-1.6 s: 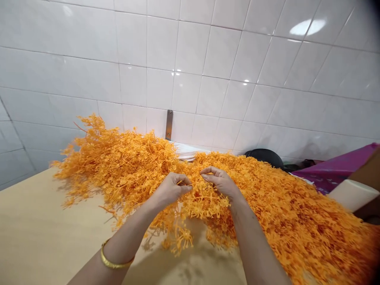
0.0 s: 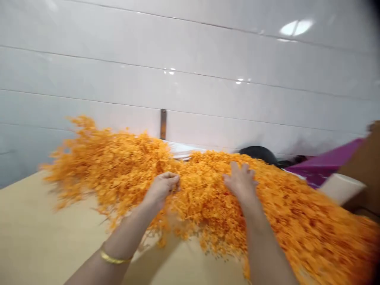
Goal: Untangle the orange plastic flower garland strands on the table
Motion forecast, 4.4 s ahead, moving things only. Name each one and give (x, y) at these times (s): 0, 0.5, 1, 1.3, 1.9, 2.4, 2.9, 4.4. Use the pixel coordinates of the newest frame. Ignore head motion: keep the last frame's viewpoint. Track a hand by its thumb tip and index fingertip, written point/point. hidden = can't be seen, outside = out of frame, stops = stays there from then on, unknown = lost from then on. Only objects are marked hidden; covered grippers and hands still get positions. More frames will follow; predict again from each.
left hand: (182, 177)/(177, 180) (183, 174)/(178, 178) (185, 174)/(178, 182) (185, 175)/(184, 188) (181, 179)/(179, 185) (182, 175)/(179, 176) (186, 181)/(184, 188) (185, 181)/(184, 185)
right hand: (226, 173)/(230, 167) (187, 176)/(179, 176) (184, 182)/(185, 186) (186, 174)/(187, 180) (222, 164)/(220, 159) (192, 182)/(194, 183) (187, 192)/(187, 183) (208, 168)/(208, 168)

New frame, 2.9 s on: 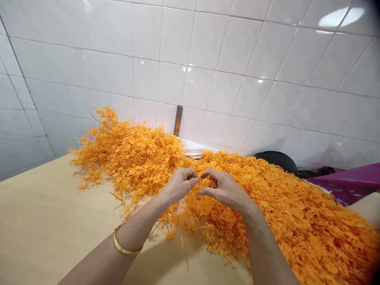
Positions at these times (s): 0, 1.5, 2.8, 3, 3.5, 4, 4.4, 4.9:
orange plastic flower garland strand: (191, 206) (198, 203) (200, 207) (200, 207) (200, 209) (200, 210) (189, 201) (179, 193)
left hand: (202, 178)/(199, 185) (200, 179)/(198, 182) (204, 183)/(203, 187) (203, 182)/(204, 186) (206, 185)/(205, 190) (204, 183)/(203, 188) (195, 167)/(196, 172) (183, 154)/(181, 152)
right hand: (201, 189)/(201, 181) (224, 168)/(223, 168) (229, 169)/(225, 167) (218, 169)/(214, 176) (253, 164)/(251, 169) (215, 177)/(210, 172) (204, 185)/(200, 182) (211, 171)/(212, 177)

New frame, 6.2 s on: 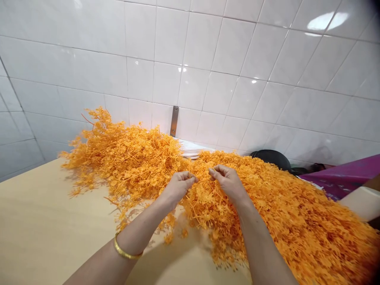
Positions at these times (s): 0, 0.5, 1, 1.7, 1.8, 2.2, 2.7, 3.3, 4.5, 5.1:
left hand: (200, 179)/(198, 183) (193, 172)/(194, 172) (190, 172)/(192, 179) (201, 181)/(194, 178) (202, 182)/(196, 181) (204, 184)/(202, 188) (199, 180)/(196, 186) (206, 185)/(200, 193) (202, 182)/(197, 189) (193, 176)/(191, 180)
right hand: (209, 170)/(212, 177) (250, 163)/(247, 167) (225, 164)/(224, 166) (209, 170)/(209, 173) (208, 170)/(207, 173) (215, 163)/(215, 171) (235, 161)/(234, 161) (228, 160)/(226, 170) (225, 161)/(225, 168) (233, 161)/(232, 163)

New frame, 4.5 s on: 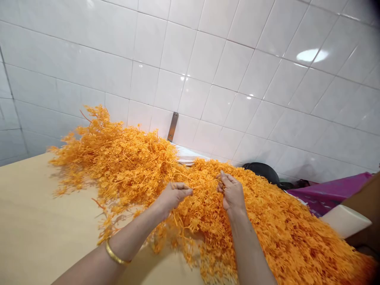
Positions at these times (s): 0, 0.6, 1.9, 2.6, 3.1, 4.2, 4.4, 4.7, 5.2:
orange plastic flower garland strand: (193, 210) (188, 211) (190, 207) (194, 217) (195, 219) (192, 214) (180, 210) (173, 209) (173, 199)
left hand: (196, 190)/(191, 197) (188, 183)/(186, 188) (184, 180)/(181, 185) (199, 189)/(192, 195) (202, 191)/(195, 199) (197, 186)/(191, 194) (190, 180)/(185, 187) (181, 170)/(179, 177) (185, 167)/(185, 173)
right hand: (221, 171)/(219, 178) (228, 171)/(227, 173) (213, 177)/(214, 179) (212, 173)/(216, 186) (216, 170)/(215, 183) (203, 175)/(205, 188) (241, 169)/(237, 178) (230, 176)/(233, 171) (178, 193)/(178, 200)

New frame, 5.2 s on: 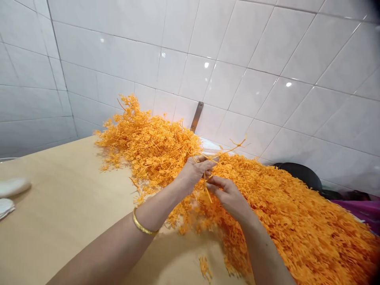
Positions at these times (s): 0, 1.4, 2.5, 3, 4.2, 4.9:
orange plastic flower garland strand: (201, 188) (217, 201) (221, 198) (204, 204) (212, 197) (211, 201)
left hand: (217, 158)/(215, 165) (222, 177)/(212, 181) (226, 180)/(220, 184) (212, 182)/(209, 181) (227, 177)/(219, 180) (222, 181)/(219, 181)
right hand: (206, 184)/(205, 191) (226, 182)/(223, 177) (236, 167)/(234, 175) (264, 170)/(265, 170) (235, 175)/(230, 181) (253, 171)/(246, 174)

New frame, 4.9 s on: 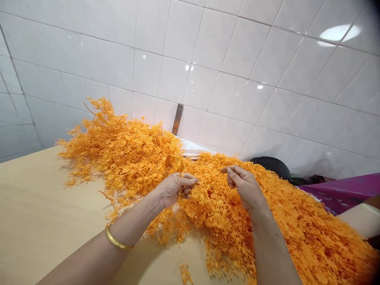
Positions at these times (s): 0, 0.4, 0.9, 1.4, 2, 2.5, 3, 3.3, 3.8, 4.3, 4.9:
orange plastic flower garland strand: (189, 204) (193, 200) (199, 200) (191, 200) (186, 207) (193, 206) (184, 207) (186, 205) (200, 213) (190, 205) (188, 198)
left hand: (199, 183)/(197, 183) (195, 185)/(198, 180) (199, 185)/(197, 182) (199, 185)/(196, 184) (197, 182)/(191, 186) (204, 187)/(193, 192) (198, 182)/(188, 188) (195, 181)/(188, 186) (209, 192)/(199, 200) (196, 174)/(194, 182) (191, 169)/(190, 177)
right hand: (227, 169)/(222, 172) (212, 174)/(215, 187) (210, 176)/(215, 188) (202, 180)/(204, 188) (245, 166)/(247, 167) (206, 174)/(207, 182) (241, 169)/(242, 167) (223, 170)/(219, 171) (259, 165)/(251, 171) (241, 176)/(250, 169) (214, 172)/(209, 175)

